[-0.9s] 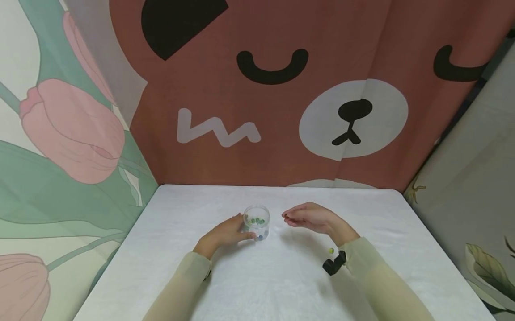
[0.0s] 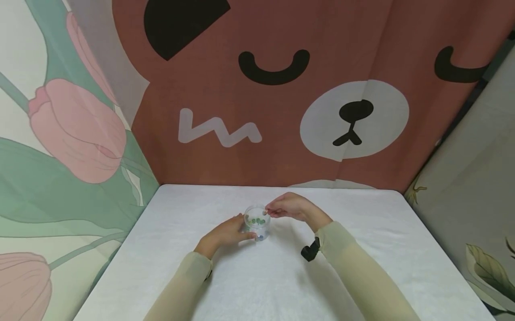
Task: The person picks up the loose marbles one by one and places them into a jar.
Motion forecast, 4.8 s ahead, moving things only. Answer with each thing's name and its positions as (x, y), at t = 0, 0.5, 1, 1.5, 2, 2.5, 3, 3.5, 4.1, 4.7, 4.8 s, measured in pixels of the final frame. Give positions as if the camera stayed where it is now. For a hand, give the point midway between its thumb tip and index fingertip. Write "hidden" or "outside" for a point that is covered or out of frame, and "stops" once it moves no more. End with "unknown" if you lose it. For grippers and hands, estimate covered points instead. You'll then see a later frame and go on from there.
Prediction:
dark amber marble: (265, 213) (248, 220) stops
yellow-green marble: (332, 251) (332, 251) (332, 251) (332, 251) (332, 251) (333, 251) (334, 250) hidden hidden (315, 240) (311, 237)
right hand: (269, 209) (274, 211) (290, 223) (312, 234) (327, 250) (334, 258) (334, 255) (333, 252) (328, 252) (314, 237) (312, 235)

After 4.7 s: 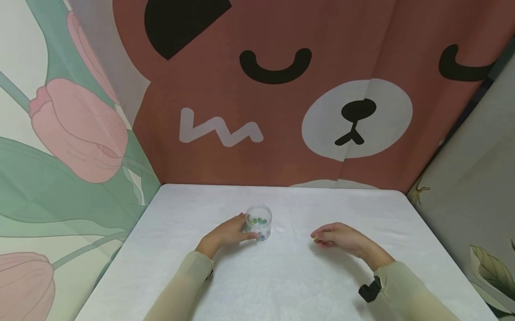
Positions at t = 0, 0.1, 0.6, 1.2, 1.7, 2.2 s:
yellow-green marble: (316, 241) (312, 238) (302, 231) (289, 219) (280, 215) (269, 211)
right hand: (316, 237) (314, 235) (303, 230) (290, 218) (281, 212) (271, 210)

